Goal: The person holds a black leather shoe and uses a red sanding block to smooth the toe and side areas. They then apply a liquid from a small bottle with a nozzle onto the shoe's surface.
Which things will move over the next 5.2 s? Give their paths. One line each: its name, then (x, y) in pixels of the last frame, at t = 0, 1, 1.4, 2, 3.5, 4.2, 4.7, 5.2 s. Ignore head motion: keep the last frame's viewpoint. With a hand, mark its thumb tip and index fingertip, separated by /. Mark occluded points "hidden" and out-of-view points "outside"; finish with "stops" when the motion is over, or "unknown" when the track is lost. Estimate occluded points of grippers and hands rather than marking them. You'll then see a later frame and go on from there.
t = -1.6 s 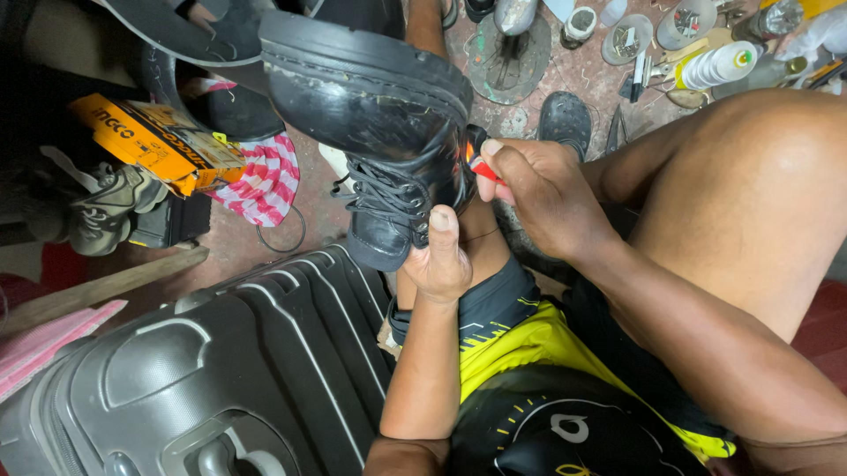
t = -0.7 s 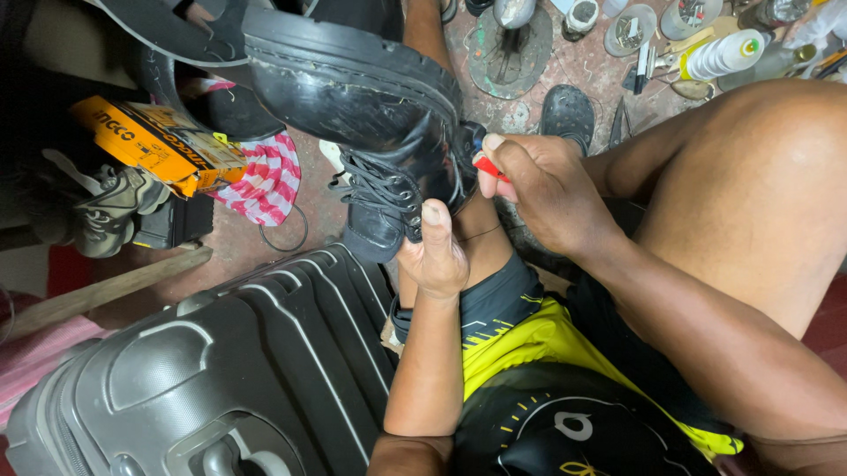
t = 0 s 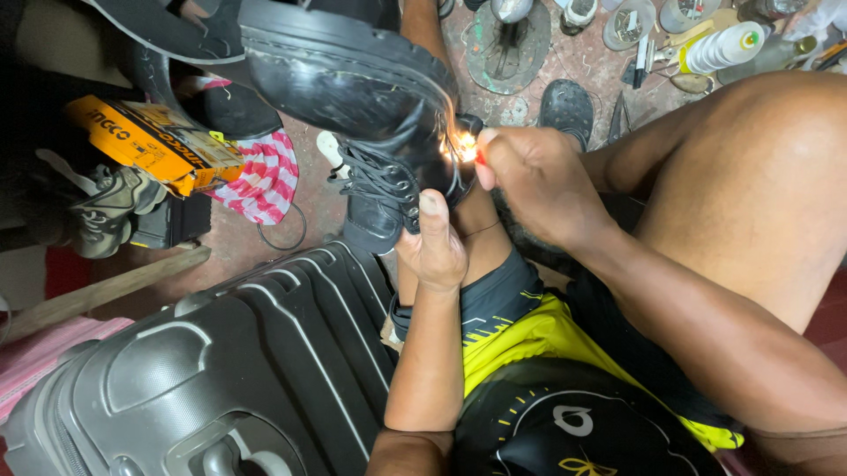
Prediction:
black leather shoe: (368, 116) (379, 119) (377, 114) (415, 131) (504, 40) (467, 89) (471, 89) (485, 113)
red lighter: (479, 156) (483, 159) (514, 132) (527, 122) (557, 94) (546, 88) (757, 138) (601, 156)
loose black thread: (483, 229) (483, 229) (483, 229) hidden (433, 191) (391, 198) (365, 203) (365, 203)
left hand: (431, 197)/(409, 159) (442, 198)/(420, 162) (402, 185)/(397, 147) (372, 158)/(395, 123) (351, 184)/(361, 178) (492, 183)/(481, 153) (472, 153)/(451, 114) (486, 138)/(480, 127)
right hand: (489, 142)/(492, 182) (490, 134)/(492, 182) (525, 109)/(515, 149) (493, 157)/(516, 134) (501, 122)/(539, 104) (513, 96)/(487, 89) (796, 110)/(762, 115) (607, 151)/(595, 149)

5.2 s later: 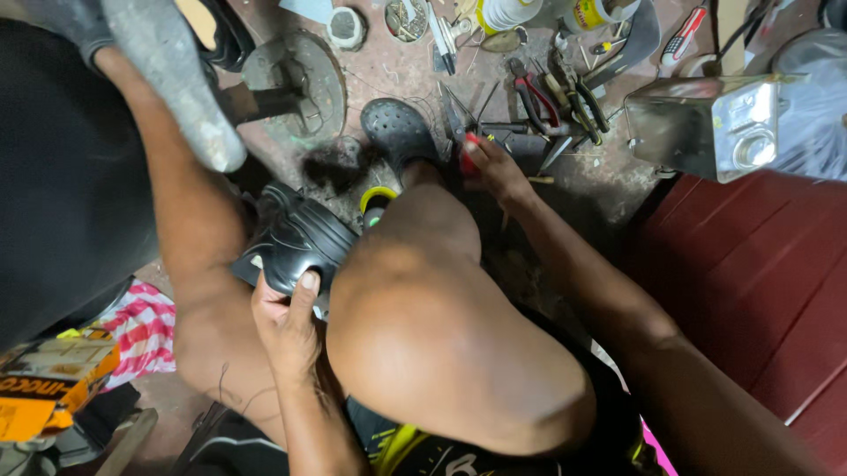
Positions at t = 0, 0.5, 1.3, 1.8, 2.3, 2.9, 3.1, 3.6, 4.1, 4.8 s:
black leather shoe: (298, 245) (328, 225) (319, 225) (299, 224) (290, 236) (288, 244) (297, 240) (314, 237) (276, 263) (193, 289)
red lighter: (470, 153) (423, 109) stops
left hand: (311, 274)/(304, 256) (341, 259)/(336, 245) (334, 257)/(332, 237) (289, 259)/(293, 238) (257, 276)/(265, 245) (285, 262)/(280, 252) (297, 254)/(298, 243) (284, 257)/(288, 263) (221, 299)/(246, 251) (73, 406)/(115, 320)
right hand: (472, 148)/(463, 143) (436, 187)/(437, 185) (439, 189)/(447, 190) (460, 196)/(466, 207) (495, 195)/(501, 195) (473, 288)/(473, 281) (472, 295)/(468, 283) (437, 340)/(429, 310) (376, 381)/(365, 335) (425, 319)/(422, 270)

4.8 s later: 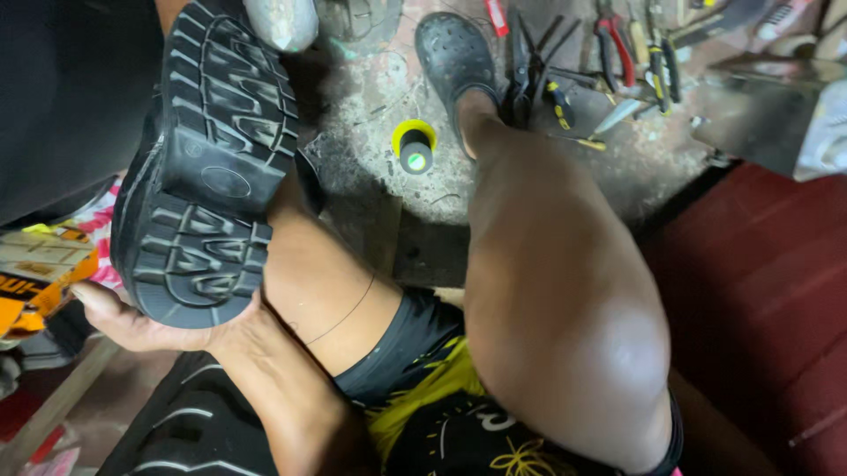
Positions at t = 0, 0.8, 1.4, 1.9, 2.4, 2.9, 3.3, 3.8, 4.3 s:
black leather shoe: (205, 172) (258, 167) (268, 137) (260, 137) (334, 159) (308, 165) (204, 298) (336, 441) (364, 412)
folded red sandpaper: hidden hidden hidden hidden hidden hidden hidden (656, 305) (614, 325)
left hand: (59, 293)/(107, 195) (267, 193)/(282, 187) (338, 186)/(345, 179) (347, 193)/(352, 174) (324, 218)/(336, 177) (328, 219)/(338, 210) (255, 391)/(269, 364) outside (444, 469)/(445, 438)
right hand: (524, 237)/(526, 178) (545, 175)/(552, 178) (540, 170)/(539, 182) (472, 203)/(476, 199) (479, 202)/(482, 194) (504, 204)/(505, 191) (583, 155)/(601, 118) (636, 317)/(673, 258) (635, 322)/(609, 301)

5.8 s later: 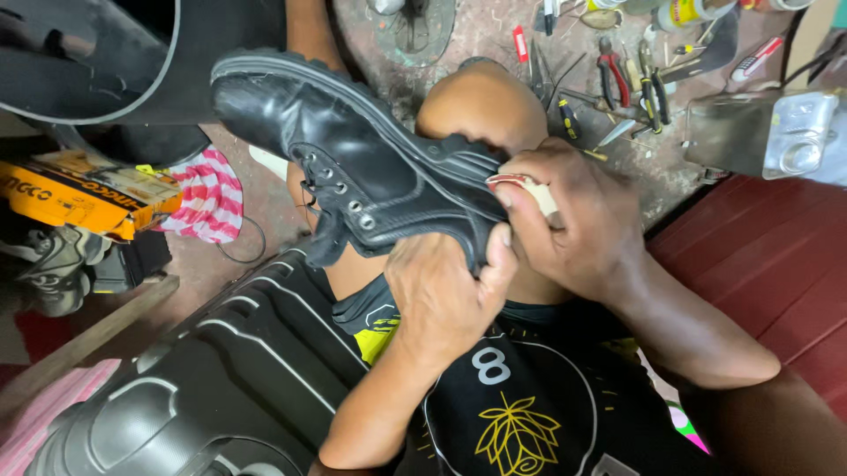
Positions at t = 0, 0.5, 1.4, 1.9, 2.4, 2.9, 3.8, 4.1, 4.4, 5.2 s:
black leather shoe: (364, 159) (389, 163) (382, 150) (387, 172) (373, 160) (423, 159) (444, 172) (448, 173) (450, 168) (476, 230)
folded red sandpaper: (527, 192) (539, 223) (540, 210) (543, 173) (523, 146) (494, 231) (513, 134) (520, 119) (508, 61) (537, 97)
left hand: (508, 231)/(485, 223) (480, 214)/(473, 213) (498, 229)/(487, 221) (470, 215)/(463, 212) (479, 241)/(469, 231) (431, 218)/(442, 205) (482, 233)/(481, 209) (489, 238)/(480, 209) (489, 245)/(478, 214) (463, 376)/(460, 325)
right hand: (511, 192)/(521, 177) (522, 209)/(533, 197) (512, 206)/(525, 188) (517, 165)/(539, 142) (510, 151)/(528, 130) (489, 227)/(487, 222) (499, 119)/(518, 95) (505, 104)/(516, 91) (500, 67)/(516, 43) (544, 84)/(540, 67)

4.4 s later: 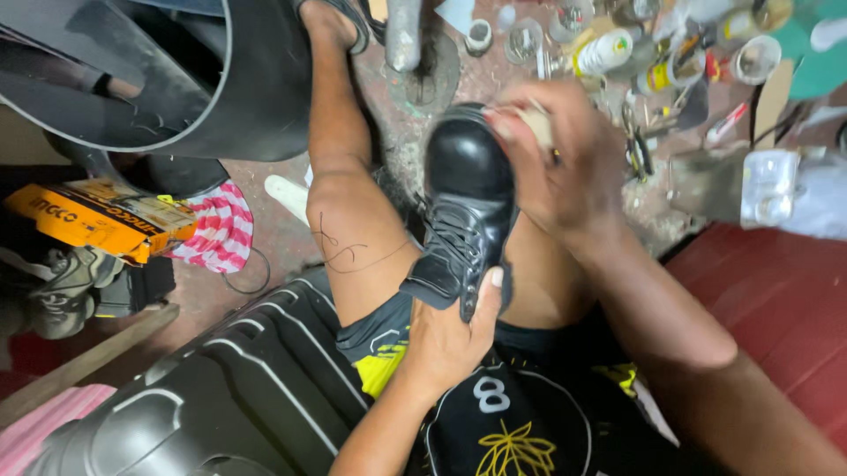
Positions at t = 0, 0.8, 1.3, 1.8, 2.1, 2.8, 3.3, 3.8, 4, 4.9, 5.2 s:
black leather shoe: (466, 212) (496, 268) (465, 285) (468, 287) (471, 296) (466, 291) (468, 289) (472, 292) (467, 297) (470, 307) (470, 304)
folded red sandpaper: (521, 126) (548, 158) (548, 211) (535, 254) (532, 246) (528, 232) (536, 257) (545, 247) (518, 187) (546, 264) (536, 259)
left hand: (499, 282)/(489, 253) (473, 407)/(468, 358) (493, 270)/(470, 193) (499, 265)/(474, 192) (506, 270)/(482, 196) (488, 270)/(471, 202) (488, 267)/(470, 201) (496, 269)/(476, 203) (491, 274)/(471, 206) (523, 301)/(505, 227) (517, 290)/(501, 222)
right hand: (514, 130)/(529, 112) (555, 148)/(550, 133) (549, 206)/(553, 190) (512, 243)/(530, 228) (512, 233)/(530, 223) (512, 231)/(520, 216) (509, 245)/(526, 237) (515, 234)/(525, 228) (507, 194)/(521, 181) (516, 255)/(529, 244) (511, 249)/(524, 241)

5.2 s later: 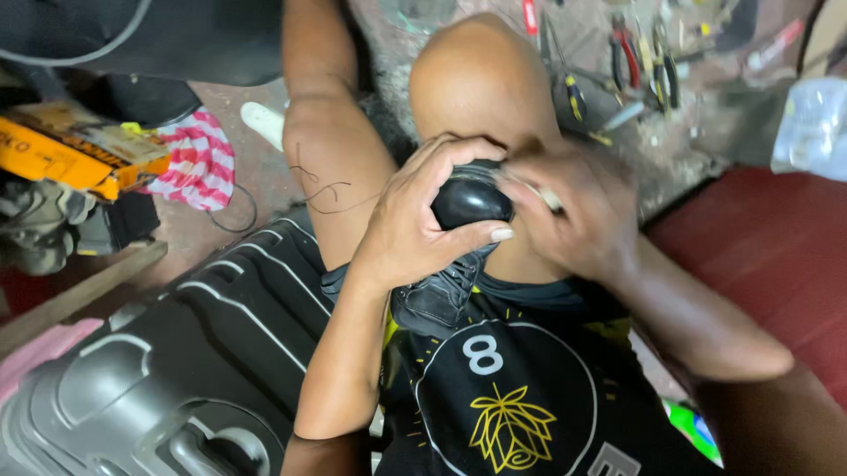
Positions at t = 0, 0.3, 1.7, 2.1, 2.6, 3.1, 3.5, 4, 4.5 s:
black leather shoe: (454, 245) (461, 238) (471, 258) (471, 257) (457, 257) (473, 259) (463, 256) stops
folded red sandpaper: (533, 192) (577, 201) (554, 201) (572, 193) (595, 183) (533, 200) (537, 173) (527, 177) (522, 172)
left hand: (509, 229)/(492, 148) (502, 229)/(490, 153) (521, 244)/(509, 176) (527, 245)/(507, 180) (496, 248)/(501, 185) (542, 242)/(508, 159) (532, 228)/(508, 143) (502, 187)/(498, 176) (498, 197)/(481, 154)
right hand: (506, 182)/(520, 170) (564, 197)/(576, 185) (517, 202)/(529, 186) (506, 194)/(501, 174) (600, 181)/(587, 170) (538, 194)/(531, 183) (548, 161)/(542, 154) (529, 190)/(514, 156) (547, 166)/(541, 162)

